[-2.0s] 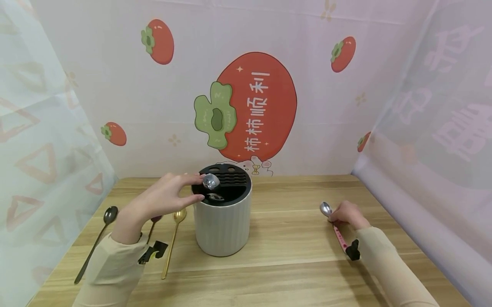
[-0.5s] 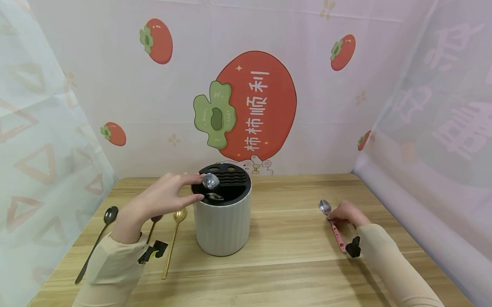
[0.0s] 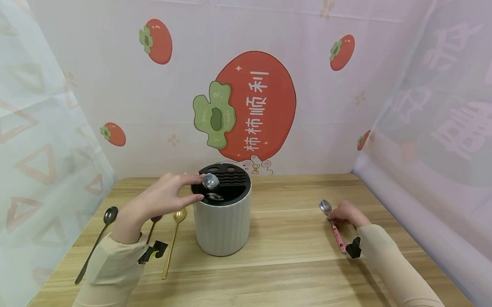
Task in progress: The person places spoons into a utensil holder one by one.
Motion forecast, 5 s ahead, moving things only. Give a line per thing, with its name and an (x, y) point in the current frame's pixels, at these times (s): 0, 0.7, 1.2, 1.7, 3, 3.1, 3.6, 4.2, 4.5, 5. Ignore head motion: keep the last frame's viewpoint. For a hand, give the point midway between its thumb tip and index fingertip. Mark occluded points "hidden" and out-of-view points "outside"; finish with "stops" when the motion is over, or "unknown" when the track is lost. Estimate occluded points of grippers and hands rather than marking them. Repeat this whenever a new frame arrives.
metal spoon with pink handle: (333, 225) (334, 224) (333, 223) (332, 221) (319, 212) (318, 211) (310, 204) (301, 195) (294, 190) (283, 180)
right hand: (333, 222) (333, 221) (333, 219) (331, 217) (317, 204) (316, 203) (310, 196) (300, 186) (294, 181) (282, 171)

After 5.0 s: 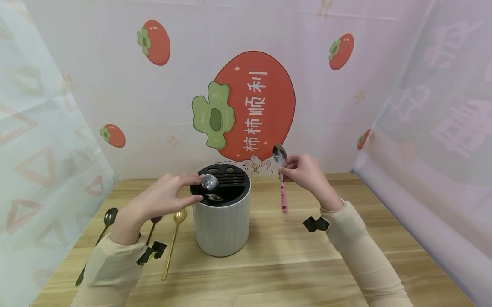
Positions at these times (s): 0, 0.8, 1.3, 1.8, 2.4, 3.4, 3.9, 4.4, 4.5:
metal spoon with pink handle: (282, 180) (272, 174) (264, 173) (257, 168) (249, 163) (243, 156) (242, 158) (240, 165) (240, 167)
right hand: (281, 171) (269, 166) (262, 165) (255, 161) (247, 156) (243, 148) (241, 152) (240, 160) (240, 162)

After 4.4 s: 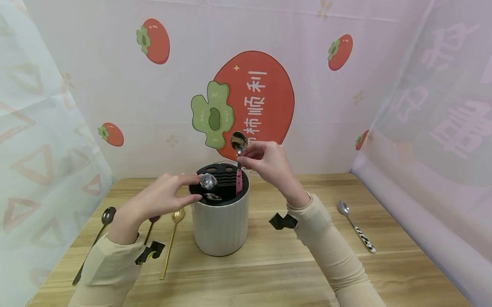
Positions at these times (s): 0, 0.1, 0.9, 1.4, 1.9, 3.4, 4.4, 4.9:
metal spoon with pink handle: (239, 165) (239, 166) (237, 175) (236, 180) (225, 187) hidden hidden hidden
right hand: (240, 160) (239, 161) (237, 171) (236, 176) (241, 178) (289, 188) (311, 198) (323, 204)

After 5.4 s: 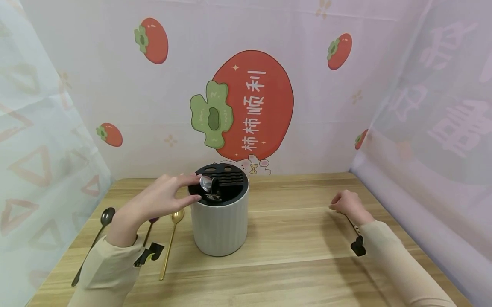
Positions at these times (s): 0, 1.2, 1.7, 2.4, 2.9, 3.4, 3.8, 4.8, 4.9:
right hand: (334, 208) (358, 221) (355, 223) (354, 224) (354, 224) (353, 222) (353, 221) (349, 217) (349, 216)

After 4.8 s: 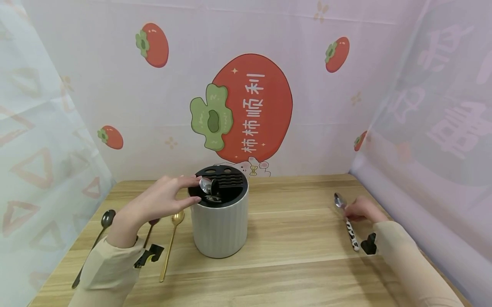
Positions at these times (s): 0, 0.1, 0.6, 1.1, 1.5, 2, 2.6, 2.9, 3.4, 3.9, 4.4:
metal spoon with black-and-white patterned handle: (347, 222) (347, 221) (340, 216) (332, 211) (324, 207) (318, 205) (309, 199) (304, 197) (295, 194) (287, 190) (281, 188)
right hand: (348, 218) (348, 218) (341, 210) (331, 205) (324, 203) (317, 197) (307, 192) (303, 190) (294, 188) (286, 184) (281, 182)

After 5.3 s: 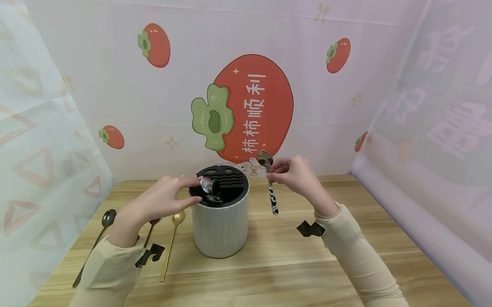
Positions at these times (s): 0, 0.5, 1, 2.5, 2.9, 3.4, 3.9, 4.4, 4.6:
metal spoon with black-and-white patterned handle: (271, 183) (262, 176) (255, 171) (239, 160) (237, 165) (236, 172) (236, 178) (221, 192) (221, 192)
right hand: (268, 176) (261, 170) (254, 164) (238, 152) (237, 158) (236, 167) (235, 174) (237, 176) (242, 173)

